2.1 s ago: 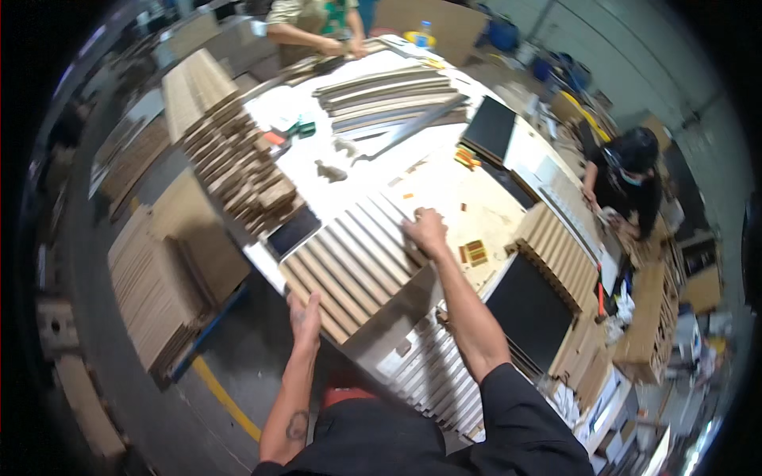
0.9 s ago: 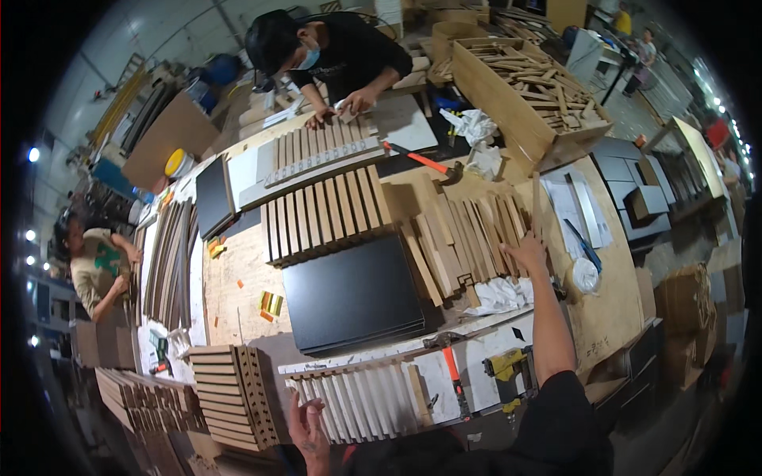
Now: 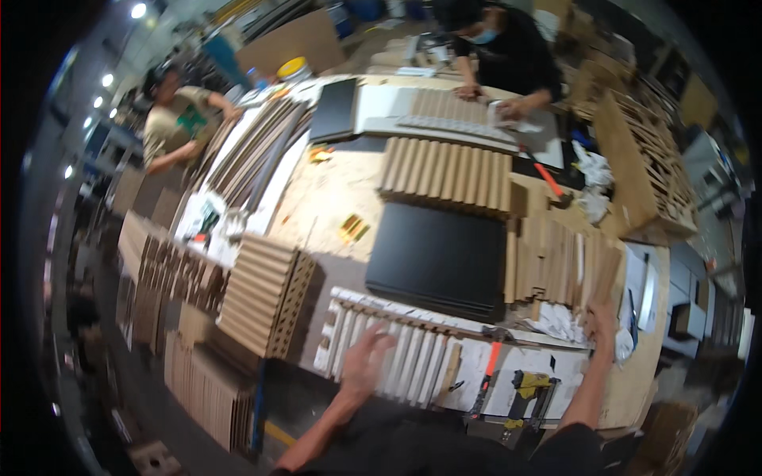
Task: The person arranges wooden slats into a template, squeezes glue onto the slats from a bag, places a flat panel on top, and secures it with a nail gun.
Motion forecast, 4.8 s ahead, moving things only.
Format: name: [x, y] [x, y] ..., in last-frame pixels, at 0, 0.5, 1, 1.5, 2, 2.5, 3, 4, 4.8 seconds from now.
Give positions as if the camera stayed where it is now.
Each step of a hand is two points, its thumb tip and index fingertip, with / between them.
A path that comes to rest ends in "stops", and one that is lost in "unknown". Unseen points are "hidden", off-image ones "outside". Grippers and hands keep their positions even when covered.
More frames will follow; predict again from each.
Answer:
bundle of wooden slats: [601, 283] [333, 343] [252, 325] [238, 317] [245, 332] [284, 323] [325, 293] [314, 302] [315, 312]
wooden slat: hidden hidden [338, 365] [350, 349] [345, 342] [340, 335] stops
wooden slat: hidden hidden hidden hidden hidden [339, 359] [347, 339] stops
wooden slat: hidden hidden hidden hidden hidden hidden hidden [348, 362] [339, 345]
left hand: [388, 342]/[387, 326] [367, 355]/[381, 349] [275, 336]/[296, 328] [247, 325]/[270, 315] [259, 349]/[284, 340] [301, 327]/[320, 321] [339, 300]/[343, 285] [333, 312]/[327, 293] [337, 326]/[338, 306]
right hand: [589, 307]/[592, 302] [355, 379]/[368, 373] [321, 399]/[323, 396] [337, 376]/[338, 387] [326, 374]/[332, 383] [329, 389]/[325, 387] [341, 370]/[335, 379] [345, 386]/[341, 388] [333, 371]/[335, 377]

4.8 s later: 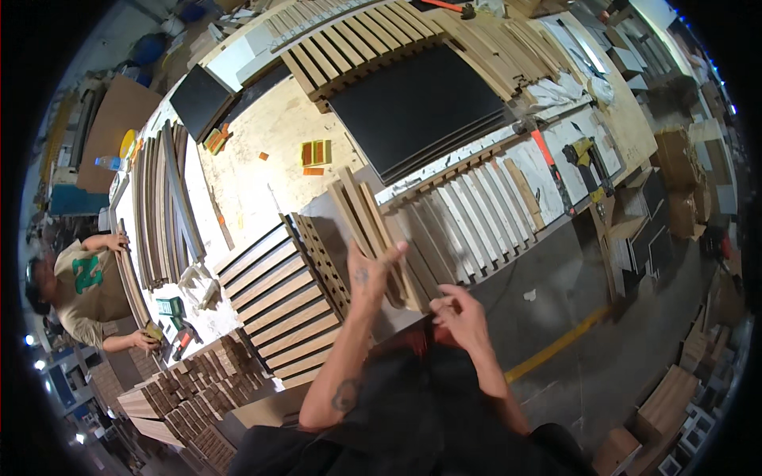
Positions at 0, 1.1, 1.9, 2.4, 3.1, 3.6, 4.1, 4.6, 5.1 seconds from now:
bundle of wooden slats: [379, 240] [355, 200] [352, 203] [355, 195] [367, 234] [352, 200] [423, 250] [349, 201] [354, 200]
wooden slat: hidden [447, 260] [445, 263] [440, 248] stops
wooden slat: hidden hidden hidden hidden [453, 254] [452, 242] stops
wooden slat: hidden hidden hidden hidden hidden hidden [450, 247] [467, 239] [467, 232]
left hand: [404, 242]/[378, 231] [376, 216]/[357, 209] [374, 215]/[352, 208] [375, 214]/[354, 206] [397, 237]/[379, 220] [370, 217]/[354, 202] [447, 250]/[442, 249] [366, 211]/[357, 212] [369, 214]/[359, 216]
right hand: [438, 298]/[442, 304] [466, 304]/[478, 289] [468, 299]/[465, 313] [462, 281]/[464, 298] [475, 291]/[471, 297] [470, 262]/[482, 272] [470, 288]/[469, 294] [482, 265]/[482, 290] [475, 250]/[483, 279]

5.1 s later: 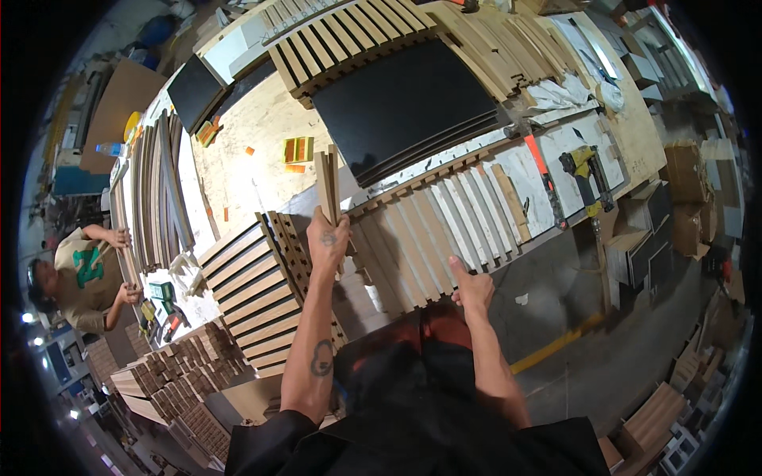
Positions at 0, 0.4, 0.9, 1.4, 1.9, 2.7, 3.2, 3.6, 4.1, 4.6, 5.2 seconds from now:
bundle of wooden slats: [330, 202] [341, 231] [354, 221] [309, 216] [320, 207] [392, 248] [312, 201] [329, 199] [335, 194] [338, 201] [400, 243]
wooden slat: hidden hidden [448, 246] [461, 266] [461, 261] [458, 244] [455, 231] stops
wooden slat: hidden hidden hidden hidden hidden [405, 238] [473, 241] [465, 226] stops
left hand: [343, 217]/[334, 218] [361, 228]/[365, 230] [368, 220]/[364, 217] [318, 208]/[314, 216] [332, 206]/[327, 212] [412, 233]/[418, 233] [328, 203]/[323, 209] [338, 204]/[335, 212] [343, 203]/[336, 215] [345, 204]/[336, 215] [420, 231]/[433, 234]
right hand: [452, 259]/[460, 288] [454, 290]/[486, 280] [476, 288]/[474, 288] [484, 301]/[490, 294] [480, 295]/[482, 300] [451, 290]/[457, 285] [490, 276]/[487, 279] [481, 254]/[502, 261] [485, 262]/[506, 267] [483, 257]/[502, 265] [471, 279]/[473, 272]

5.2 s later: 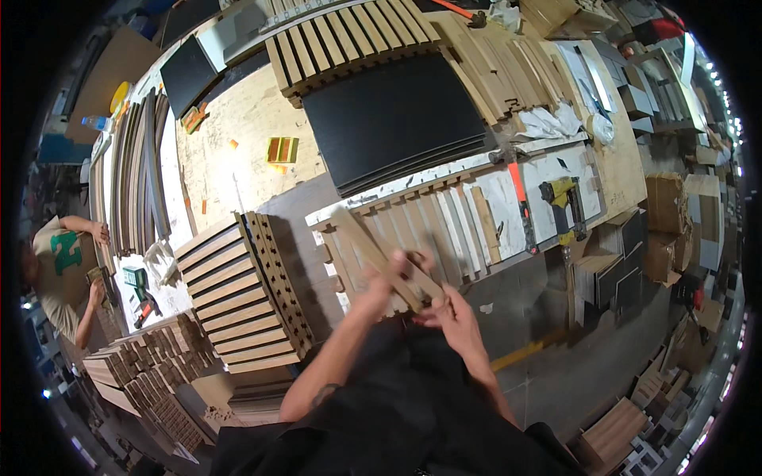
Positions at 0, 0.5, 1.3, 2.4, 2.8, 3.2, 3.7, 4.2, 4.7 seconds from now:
bundle of wooden slats: [375, 258] [311, 218] [336, 217] hidden hidden hidden hidden hidden hidden
wooden slat: [408, 269] [457, 261] [458, 238] stops
left hand: [395, 249]/[407, 251] [316, 220]/[311, 208] [336, 224]/[329, 213] [335, 215]/[315, 205] [334, 216]/[315, 208] [334, 216]/[316, 209] [334, 216]/[317, 208] [335, 216]/[317, 210] [327, 217]/[312, 209]
right hand: [439, 297]/[442, 289] [468, 289]/[463, 307] [470, 262]/[473, 286] [487, 279]/[479, 293] [498, 282]/[492, 281] [482, 287]/[480, 288] [478, 277]/[490, 279] [475, 269]/[488, 272] [490, 122]/[492, 122]

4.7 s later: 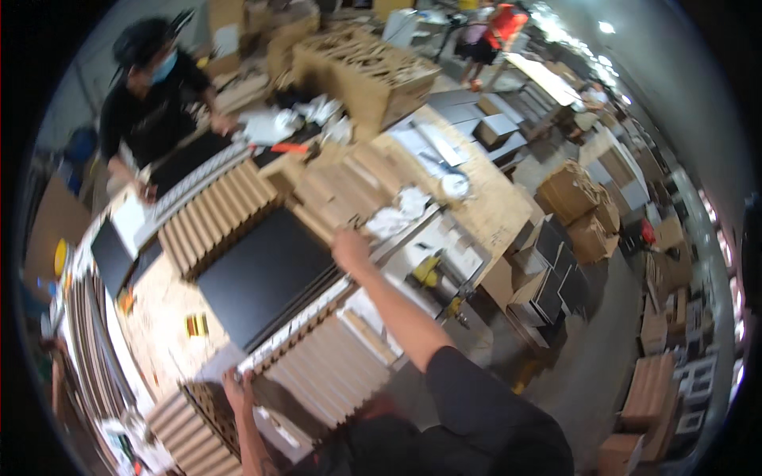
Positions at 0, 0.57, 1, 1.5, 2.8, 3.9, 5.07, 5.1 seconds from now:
wooden slat: [319, 226] [379, 300] [381, 352] [371, 344] [377, 335] [379, 337] hidden hidden
left hand: [248, 370]/[235, 367] [249, 365]/[235, 363] [249, 365]/[236, 363] [249, 371]/[238, 367] [256, 369]/[248, 363] [253, 367]/[247, 365] [360, 388]/[339, 370] [361, 387]/[340, 369]
right hand: [339, 245]/[342, 245] [409, 328]/[413, 340] [408, 376]/[409, 385] [395, 373]/[395, 379] [398, 355]/[404, 371] [395, 357]/[401, 371] [362, 362]/[348, 342] [363, 361]/[349, 341]

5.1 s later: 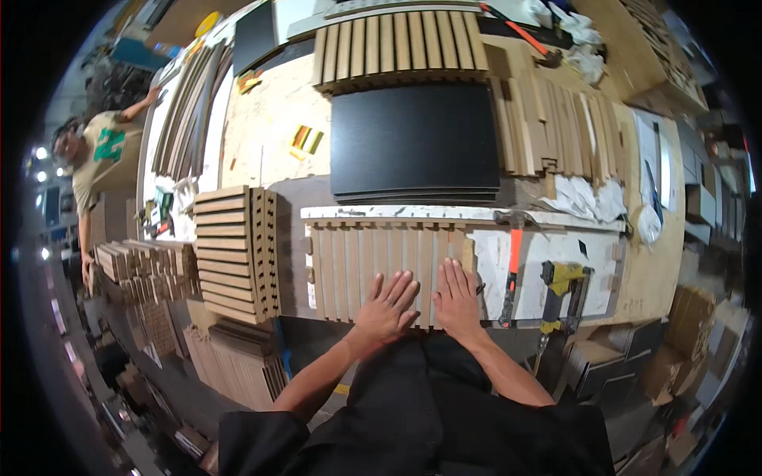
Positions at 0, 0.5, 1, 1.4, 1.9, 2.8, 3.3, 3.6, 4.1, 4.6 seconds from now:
white glue bag: [650, 224] [650, 224] [650, 224] [650, 224] [650, 224] [671, 261] [506, 306] [399, 396] [314, 430] [311, 415]
left hand: [411, 311]/[410, 280] [450, 302]/[446, 270] [363, 252]/[324, 258] [361, 266]/[325, 277] [316, 326]/[319, 329] [320, 331]/[333, 334] [305, 352]/[312, 348] [270, 444]/[258, 432] [250, 447]/[244, 443] [258, 445]/[250, 447]
right hand: [435, 294]/[441, 267] [461, 290]/[463, 264] [452, 289]/[459, 265] [459, 292]/[468, 266] [610, 234]/[612, 232] [690, 295]/[687, 261] [525, 346]/[518, 285] [388, 441]/[394, 379] [332, 471]/[310, 401] [331, 426]/[305, 395]

